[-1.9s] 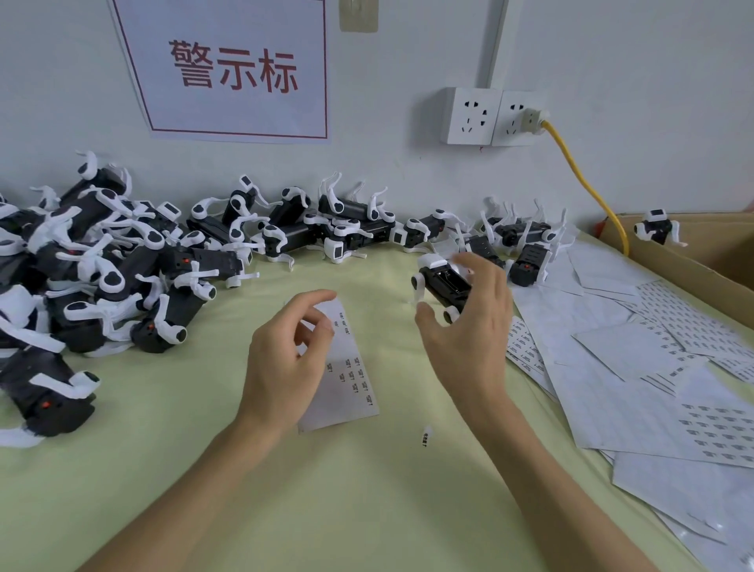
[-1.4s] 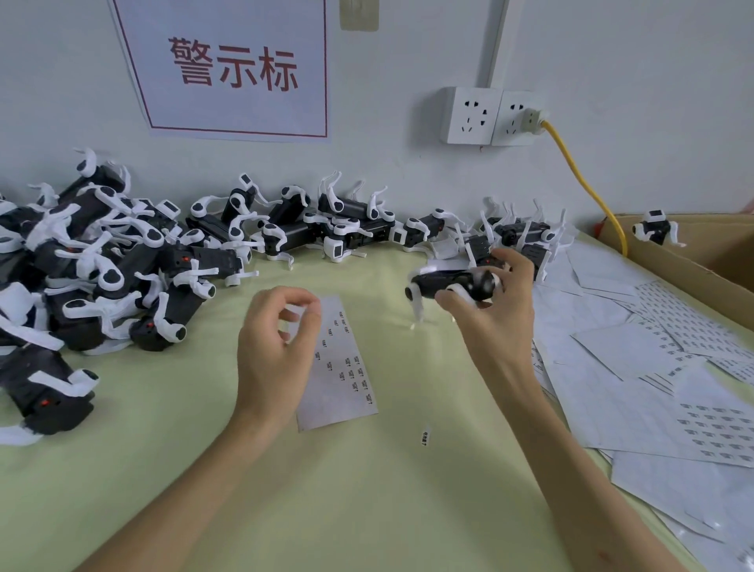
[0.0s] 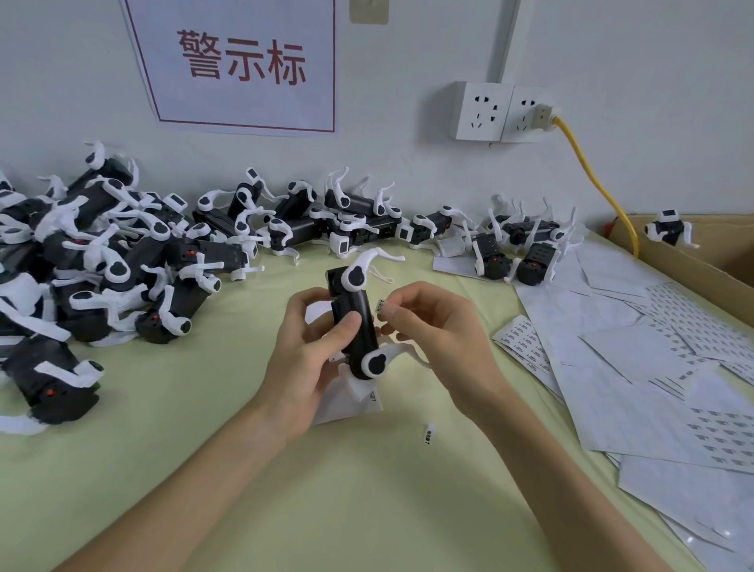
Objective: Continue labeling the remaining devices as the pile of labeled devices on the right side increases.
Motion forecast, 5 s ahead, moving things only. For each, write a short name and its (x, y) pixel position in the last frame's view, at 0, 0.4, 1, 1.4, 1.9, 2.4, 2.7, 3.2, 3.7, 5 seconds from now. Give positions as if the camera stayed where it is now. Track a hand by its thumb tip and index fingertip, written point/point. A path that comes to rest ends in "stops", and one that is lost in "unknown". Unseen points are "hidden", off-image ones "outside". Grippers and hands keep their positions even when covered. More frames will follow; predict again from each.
black and white robot dog: (353, 321) (356, 326) (357, 326) (357, 327) (355, 328) (354, 330) (355, 330) (370, 349) (365, 352) (363, 346)
left hand: (357, 317)/(340, 296) (376, 331)/(336, 302) (386, 339)/(337, 305) (388, 341)/(338, 304) (388, 341)/(337, 306) (388, 339)/(334, 305) (380, 343)/(334, 306) (374, 342)/(365, 316) (368, 344)/(365, 317) (363, 333)/(364, 316)
right hand: (382, 309)/(384, 316) (381, 309)/(381, 321) (381, 313)/(382, 324) (383, 314)/(381, 325) (381, 314)/(381, 326) (381, 314)/(384, 327) (372, 315)/(407, 338) (368, 321)/(393, 347) (369, 328)/(399, 347) (372, 325)/(407, 347)

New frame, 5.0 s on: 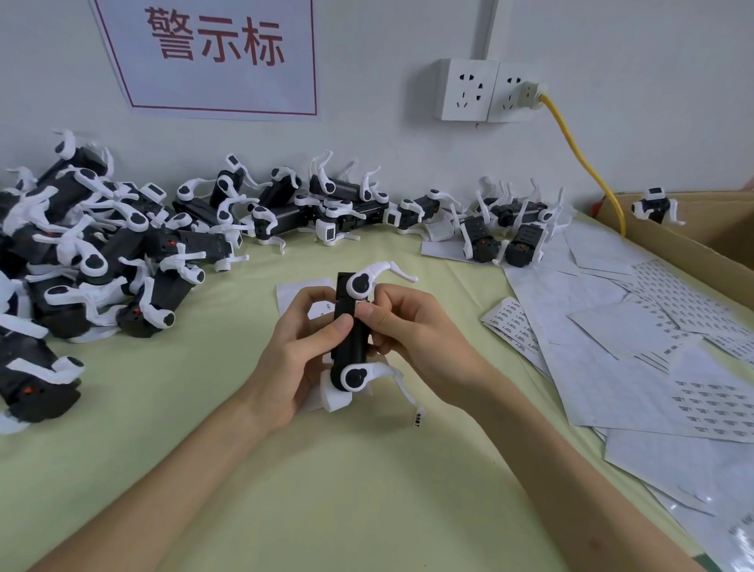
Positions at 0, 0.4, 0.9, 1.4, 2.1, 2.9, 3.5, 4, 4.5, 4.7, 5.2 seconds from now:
black and white robot dog: (350, 331) (353, 320) (354, 330) (451, 247) hidden hidden hidden hidden hidden hidden hidden
black and white robot dog: (337, 223) (337, 223) (337, 223) (337, 223) (337, 223) (337, 223) hidden hidden (246, 259) (247, 283) (278, 176)
black and white robot dog: (280, 219) (280, 219) (280, 219) (280, 219) (280, 219) (280, 219) hidden hidden (201, 253) (196, 249) (203, 249)
small white label sticker: hidden (368, 297) (381, 310) hidden hidden hidden hidden hidden hidden hidden hidden
left hand: (350, 318)/(351, 301) (340, 304)/(357, 297) (342, 344)/(361, 318) (318, 288)/(354, 305) (312, 290)/(338, 303) (338, 342)/(345, 336) (339, 342)/(343, 335) (334, 336)/(344, 324) (341, 337)/(349, 325) (341, 340)/(350, 331) (332, 321)/(326, 276)
right hand: (359, 310)/(394, 331) (378, 295)/(410, 322) (415, 262)/(392, 263) (486, 238)/(454, 254) (510, 265)/(499, 262) (398, 270)/(424, 228) (270, 248)/(267, 172) (258, 238)/(275, 209) (264, 247)/(277, 243) (257, 268)/(259, 267) (324, 189)/(326, 192)

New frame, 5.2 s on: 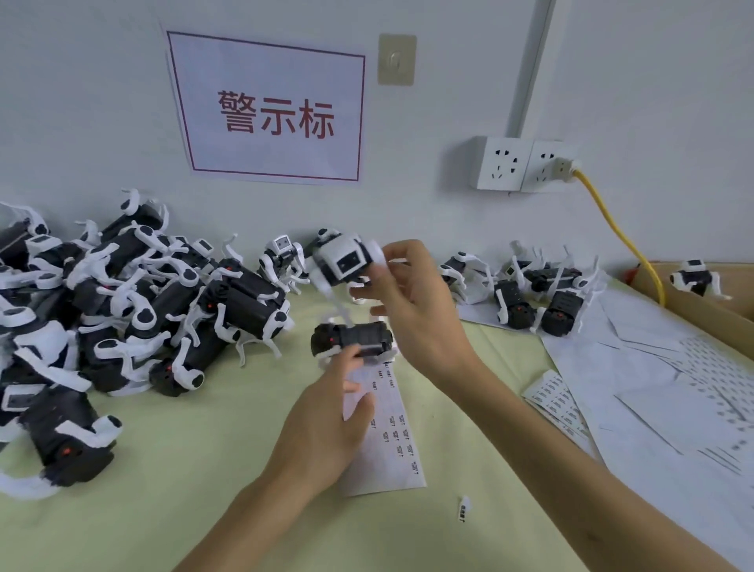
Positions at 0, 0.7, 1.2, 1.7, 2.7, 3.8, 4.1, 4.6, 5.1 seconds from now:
black and white robot dog: (344, 259) (372, 336) (380, 349) (378, 362) (386, 386) (390, 378) (333, 347) (317, 341) (311, 352)
white sticker sheet: (379, 427) (379, 427) (379, 427) (379, 427) (379, 427) (379, 427) (379, 427) (368, 425) (416, 374)
left hand: (369, 390)/(366, 341) (343, 339)/(367, 349) (350, 346)/(362, 365) (323, 328)/(367, 351) (396, 396)/(428, 388) (402, 372)/(413, 375) (325, 327)/(355, 356) (310, 322)/(340, 349) (310, 317)/(333, 341)
right hand: (375, 263)/(376, 265) (423, 340)/(399, 350) (434, 336)/(414, 349) (397, 380)/(411, 368) (397, 381)/(394, 323) (402, 371)/(389, 322) (392, 387)/(364, 357) (379, 426)/(385, 360) (435, 358)/(436, 316)

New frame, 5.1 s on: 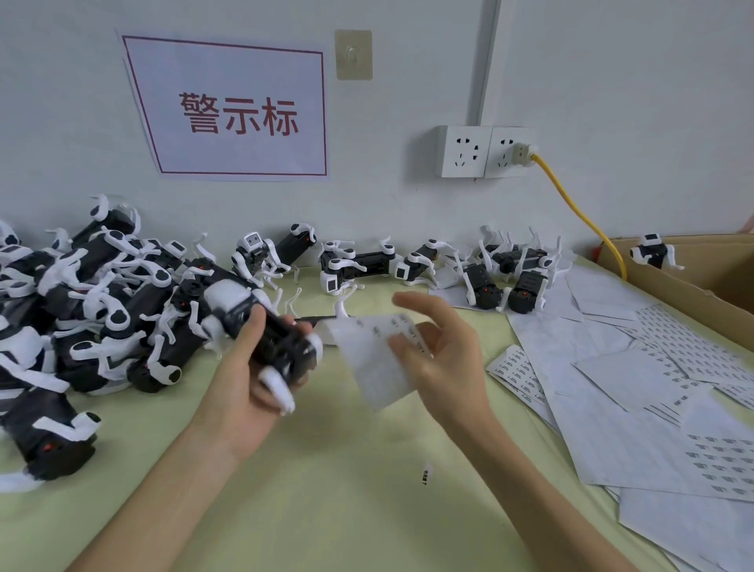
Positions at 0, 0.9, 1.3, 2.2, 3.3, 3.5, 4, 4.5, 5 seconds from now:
black and white robot dog: (266, 336) (308, 375) (308, 373) (308, 375) (272, 353) (271, 352) (314, 378) (303, 372) (310, 375)
white sticker sheet: (379, 354) (376, 372) (377, 374) (375, 380) (350, 361) (363, 368) (418, 449) stops
small white label sticker: hidden hidden hidden (369, 348) (392, 321) (384, 333) (380, 337) (374, 335) (375, 349)
left hand: (268, 305)/(296, 327) (352, 366)/(365, 332) (344, 364)/(362, 334) (348, 362)/(366, 336) (307, 338)/(308, 329) (307, 342)/(315, 333) (353, 373)/(372, 349) (337, 361)/(363, 343) (348, 372)/(366, 361)
right hand: (396, 339)/(393, 299) (380, 347)/(372, 330) (381, 353)/(374, 337) (378, 358)/(366, 346) (390, 328)/(391, 315) (382, 333)/(381, 310) (385, 339)/(386, 335) (376, 334)/(381, 336) (380, 349)/(381, 345)

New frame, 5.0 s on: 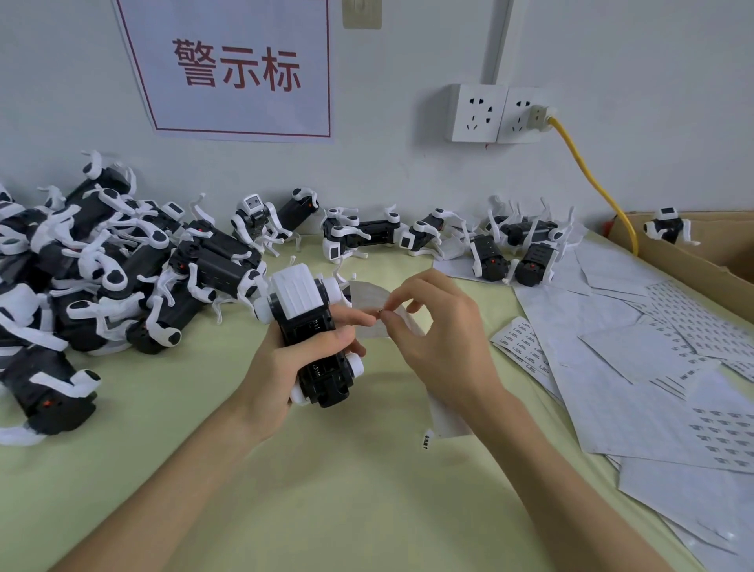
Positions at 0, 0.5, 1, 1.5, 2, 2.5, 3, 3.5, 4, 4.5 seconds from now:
black and white robot dog: (312, 337) (309, 314) (339, 270) (352, 354) (341, 322) (353, 331) (356, 332) (357, 335) stops
small white label sticker: (379, 315) hidden hidden hidden (413, 269) (365, 313) stops
left hand: (351, 335)/(370, 325) (312, 281)/(348, 270) (354, 316)/(362, 290) (335, 295)/(362, 323) (331, 301)/(365, 309) (345, 312)/(371, 311) (351, 319)/(369, 313) (353, 323)/(366, 315) (353, 327)/(366, 320) (361, 323)/(368, 318)
right hand: (384, 315)/(385, 311) (332, 373)/(363, 266) (364, 311)/(412, 241) (385, 285)/(394, 260) (415, 275)/(412, 273) (374, 310)/(373, 318) (375, 309)/(375, 317) (376, 309)/(376, 317) (376, 310)/(377, 318) (370, 310)/(417, 337)

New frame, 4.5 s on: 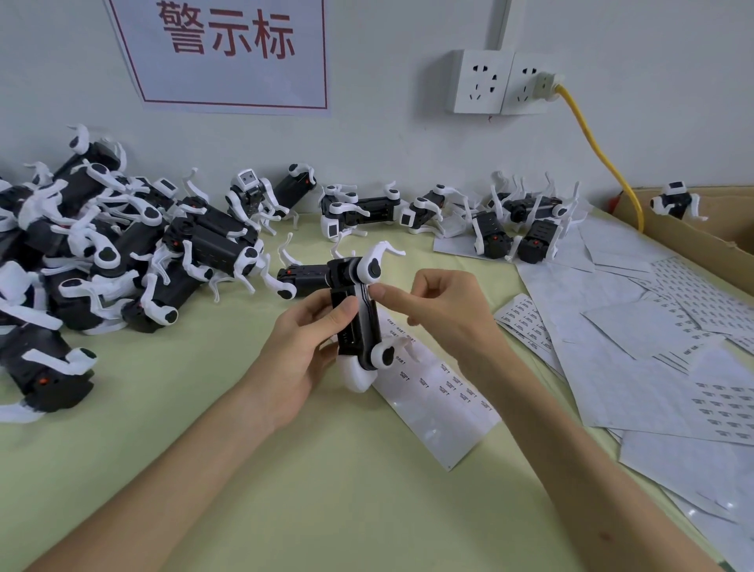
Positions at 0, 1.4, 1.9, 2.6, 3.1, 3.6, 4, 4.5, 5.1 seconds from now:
black and white robot dog: (357, 316) (349, 319) (343, 315) (346, 305) (342, 310) (355, 300) (384, 301) outside hidden
small white label sticker: (366, 291) hidden (359, 293) (357, 282) (361, 291) (383, 290) (410, 285) hidden hidden
left hand: (361, 298)/(368, 294) (350, 284)/(385, 297) (341, 283)/(379, 296) (337, 276)/(378, 289) (343, 276)/(374, 296) (311, 271)/(346, 284) (320, 279)/(358, 300) (332, 293)/(364, 309) (348, 324)/(358, 316)
right hand: (369, 286)/(418, 313) (361, 296)/(382, 328) (363, 293)/(381, 328) (405, 271)/(396, 252) (417, 256)/(405, 268) (397, 269)/(385, 275) (420, 271)/(404, 300) (615, 248)/(578, 228) (418, 284)/(416, 268)

